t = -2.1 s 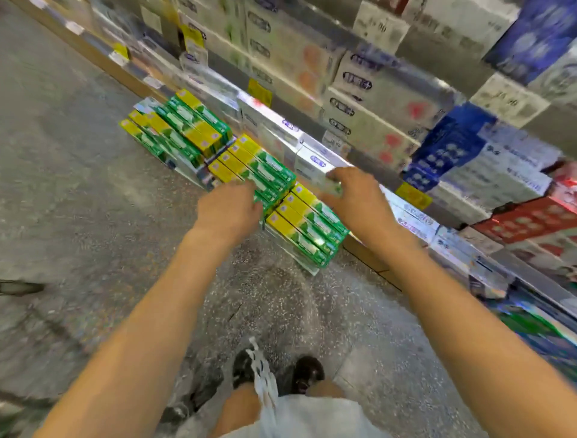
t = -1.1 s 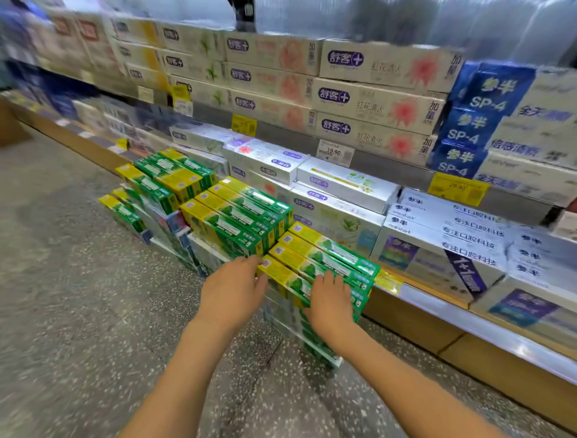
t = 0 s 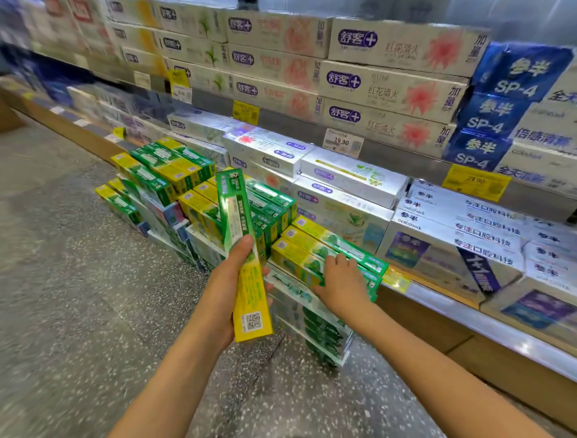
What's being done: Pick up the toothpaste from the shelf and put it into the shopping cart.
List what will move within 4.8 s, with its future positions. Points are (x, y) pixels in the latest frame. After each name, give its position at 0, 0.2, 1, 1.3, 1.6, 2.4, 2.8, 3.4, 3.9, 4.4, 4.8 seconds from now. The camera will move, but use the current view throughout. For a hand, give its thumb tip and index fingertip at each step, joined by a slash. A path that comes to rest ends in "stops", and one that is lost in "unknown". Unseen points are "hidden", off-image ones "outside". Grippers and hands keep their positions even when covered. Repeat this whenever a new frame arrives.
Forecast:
green and yellow toothpaste box: (243, 253) (252, 255) (295, 230) (268, 229) (267, 217) hidden hidden hidden hidden hidden hidden
green and yellow toothpaste box: (311, 266) (311, 266) (338, 238) (307, 229) (306, 218) hidden hidden hidden hidden hidden hidden
left hand: (250, 237)/(267, 251) (262, 242)/(274, 257) (329, 250)/(333, 233) (299, 236)/(303, 230) (306, 229)/(296, 202) unknown
right hand: (310, 279)/(328, 259) (318, 278)/(330, 258) (345, 229)/(299, 216) (312, 166)/(298, 113) (277, 206)/(276, 205) unknown

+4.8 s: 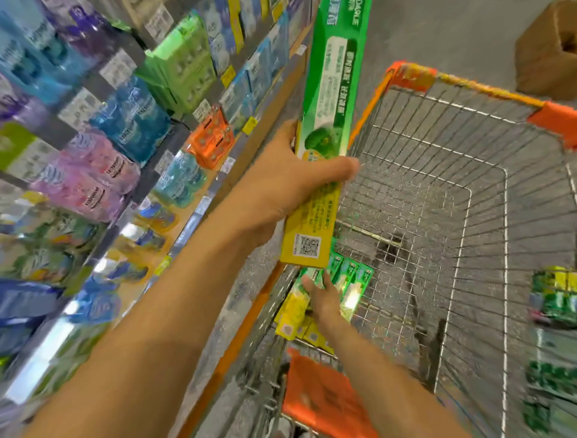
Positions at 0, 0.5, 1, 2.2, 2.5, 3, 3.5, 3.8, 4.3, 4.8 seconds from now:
green and yellow toothpaste box: (324, 140) (362, 161) outside (319, 296) (456, 371) hidden hidden hidden hidden hidden
green and yellow toothpaste box: (305, 291) (295, 296) (316, 301) (316, 301) (316, 301) hidden hidden hidden hidden hidden
left hand: (366, 173)/(337, 132) (384, 197)/(364, 152) (516, 217)/(460, 128) (413, 209)/(389, 176) outside unknown
right hand: (302, 279)/(322, 273) (321, 284)/(316, 275) (464, 98)/(476, 98) (317, 275)/(332, 293) (506, 167)/(527, 150) unknown

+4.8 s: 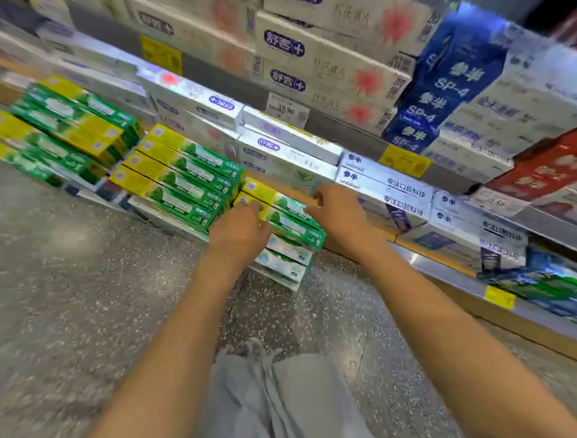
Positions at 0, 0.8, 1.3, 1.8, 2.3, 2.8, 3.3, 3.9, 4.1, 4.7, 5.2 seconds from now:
green and yellow toothpaste box: (280, 222) (272, 219) (294, 185) (242, 201) (232, 190) (239, 189) (196, 155) hidden hidden hidden hidden
green and yellow toothpaste box: (284, 204) (284, 204) (284, 204) (284, 203) (316, 201) (272, 179) (230, 145) hidden hidden hidden hidden
left hand: (268, 217)/(259, 202) (249, 211)/(245, 197) (303, 186)/(310, 191) (251, 200)/(264, 205) (214, 173)/(252, 186) (211, 190)/(281, 181) (180, 143)/(225, 137) unknown
right hand: (306, 206)/(316, 201) (272, 226)/(286, 210) (296, 179)/(276, 167) (270, 209)/(281, 192) (316, 206)/(301, 192) (275, 163)/(249, 144) (208, 139)/(207, 125) unknown

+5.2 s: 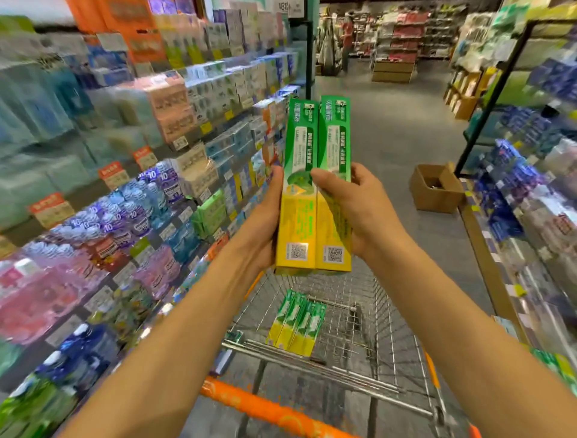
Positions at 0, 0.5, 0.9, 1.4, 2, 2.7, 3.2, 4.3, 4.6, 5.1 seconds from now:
green and yellow toothpaste box: (299, 184) (325, 203) (309, 244) (307, 248) (303, 259) (307, 264) (321, 311) (323, 272) hidden hidden
green and yellow toothpaste box: (334, 184) (346, 201) (322, 240) (313, 290) (297, 329) (299, 310) (299, 310) (299, 310) hidden hidden
left hand: (282, 170)/(320, 176) (326, 191)/(343, 199) (319, 251)/(322, 245) (317, 253)/(313, 253) (312, 261)/(308, 261) (316, 270)/(313, 265) (309, 275)/(295, 267) (368, 224)/(368, 195) (496, 245)/(520, 202) outside
right hand: (310, 173)/(320, 165) (333, 199)/(337, 194) (313, 240)/(324, 239) (310, 288)/(312, 291) (296, 324)/(302, 323) (295, 249)/(303, 248) (314, 302)/(325, 297) (399, 223)/(417, 192) outside unknown

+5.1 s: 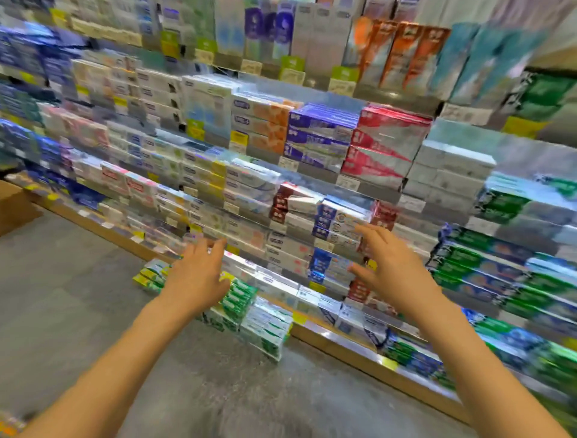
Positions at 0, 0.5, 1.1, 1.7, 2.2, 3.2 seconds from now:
green and yellow toothpaste box: hidden hidden (221, 300) (221, 300) (222, 304) (209, 313)
left hand: (230, 277)/(225, 237) (249, 257)/(250, 233) (244, 305)/(245, 290) (218, 325)/(214, 312) (212, 302)/(206, 294) (215, 310)/(216, 308)
right hand: (346, 264)/(353, 221) (317, 249)/(322, 224) (281, 295)/(285, 285) (223, 308)/(228, 300) (229, 308)/(229, 296) (232, 302)/(238, 292)

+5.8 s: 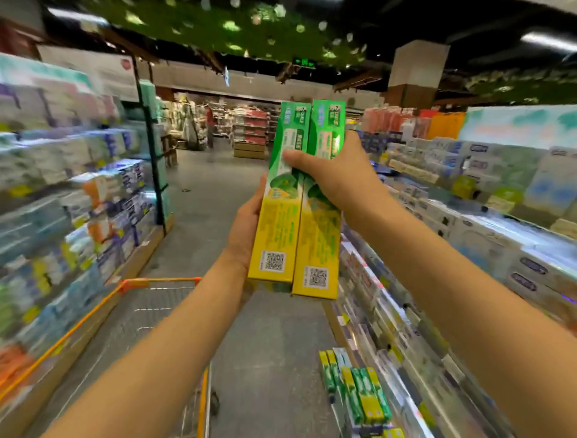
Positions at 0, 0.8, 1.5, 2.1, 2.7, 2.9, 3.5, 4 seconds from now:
green and yellow toothpaste box: (282, 190) (22, 297) (53, 318) (40, 334) (86, 330) (106, 340) (62, 436) (62, 436)
green and yellow toothpaste box: (321, 198) outside (83, 347) outside (29, 381) (29, 381) outside (76, 432)
left hand: (274, 182)/(292, 188) outside/(28, 287) (50, 302)/(48, 304) (30, 318)/(37, 318) (79, 316)/(80, 314) (95, 321)/(98, 316) (80, 329)/(81, 325) (79, 331)/(81, 326)
right hand: (280, 153)/(312, 135) outside/(31, 258) (77, 327)/(89, 328) (64, 420)/(105, 408) (59, 293)/(69, 302) (72, 314)/(87, 312) (80, 415)/(116, 404) (86, 405)/(108, 400)

